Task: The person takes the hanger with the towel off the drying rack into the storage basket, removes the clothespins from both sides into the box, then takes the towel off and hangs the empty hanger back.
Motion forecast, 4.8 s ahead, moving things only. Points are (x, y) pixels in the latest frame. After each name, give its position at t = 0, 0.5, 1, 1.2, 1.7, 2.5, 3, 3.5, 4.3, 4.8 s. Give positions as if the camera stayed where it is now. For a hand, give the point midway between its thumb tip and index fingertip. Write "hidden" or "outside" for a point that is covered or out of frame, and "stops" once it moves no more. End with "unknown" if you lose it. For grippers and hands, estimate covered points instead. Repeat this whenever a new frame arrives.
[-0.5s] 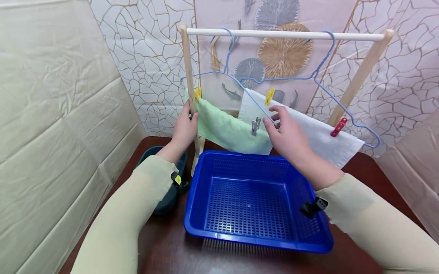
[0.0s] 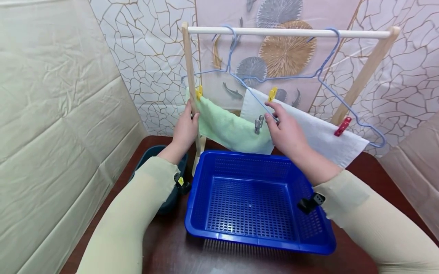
blue wire hanger: (229, 72) (228, 72) (239, 64) (246, 57) (265, 59) (277, 86) (283, 102) (282, 108) (272, 116) (271, 119)
light green towel: (230, 129) (229, 130) (234, 126) (240, 124) (251, 129) (260, 158) (265, 167) (267, 173) (265, 177) (266, 179)
yellow clothespin: (200, 92) (199, 92) (202, 86) (205, 79) (219, 82) (221, 112) (226, 124) (226, 131) (221, 143) (219, 147)
gray clothespin: (259, 125) (257, 125) (265, 121) (272, 117) (293, 125) (313, 152) (321, 164) (323, 167) (319, 166) (319, 166)
left hand: (199, 106) (199, 106) (199, 106) (199, 106) (199, 106) (200, 107) (199, 110) (194, 113) (205, 136) (221, 148)
right hand: (268, 108) (266, 111) (277, 105) (285, 102) (308, 109) (331, 138) (338, 151) (339, 154) (333, 153) (332, 154)

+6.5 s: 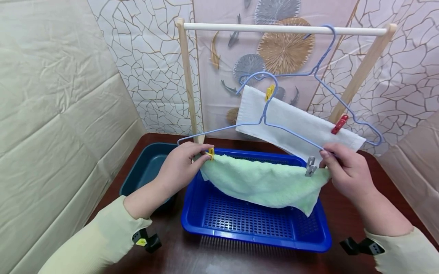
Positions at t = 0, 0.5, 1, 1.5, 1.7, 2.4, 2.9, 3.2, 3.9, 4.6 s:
yellow clothespin: (211, 153) (209, 156) (206, 153) (203, 151) (202, 152) (192, 151) (178, 147) (172, 146) (169, 146) (168, 152)
left hand: (216, 152) (214, 153) (208, 148) (204, 146) (203, 148) (196, 149) (186, 146) (181, 146) (179, 145) (173, 155)

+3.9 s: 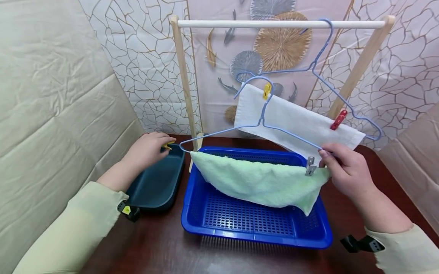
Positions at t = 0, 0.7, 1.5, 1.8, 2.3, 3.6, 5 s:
yellow clothespin: (167, 146) (166, 152) (171, 157) (170, 158) (169, 158) (162, 161) (162, 161)
left hand: (177, 145) (172, 155) (175, 159) (175, 160) (176, 158) (180, 163) (217, 170)

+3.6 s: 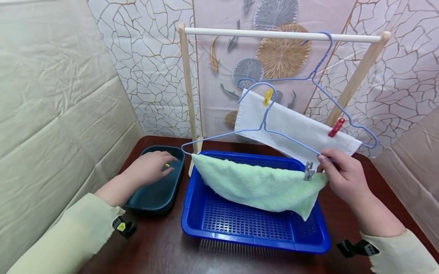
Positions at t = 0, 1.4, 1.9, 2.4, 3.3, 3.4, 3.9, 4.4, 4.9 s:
light green towel: (259, 186) (262, 187) (261, 187) (262, 188) (262, 195) stops
left hand: (181, 166) (218, 174) (241, 164) (264, 161) (304, 168) (307, 168) (313, 172) stops

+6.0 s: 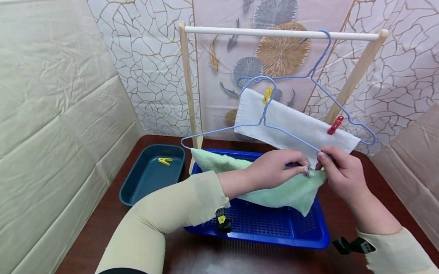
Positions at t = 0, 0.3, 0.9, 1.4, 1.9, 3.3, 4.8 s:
light green towel: (263, 195) (263, 195) (263, 190) (261, 187) (260, 184) (261, 180) (261, 180)
gray clothespin: (307, 170) (309, 167) (300, 157) (286, 155) (272, 148) (219, 149) (168, 154)
left hand: (311, 170) (311, 167) (305, 156) (293, 156) (279, 149) (227, 149) (177, 152)

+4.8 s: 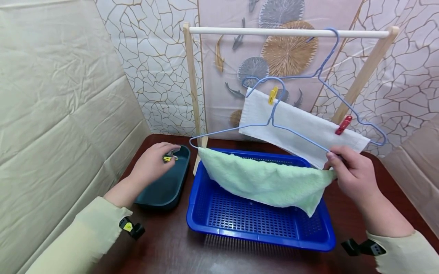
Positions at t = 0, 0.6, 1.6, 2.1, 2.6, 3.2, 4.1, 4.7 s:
gray clothespin: (173, 155) (170, 163) (169, 169) (167, 169) (160, 169) stops
left hand: (183, 153) (178, 164) (176, 169) (176, 168) (175, 162) (187, 156) (205, 156) (205, 156)

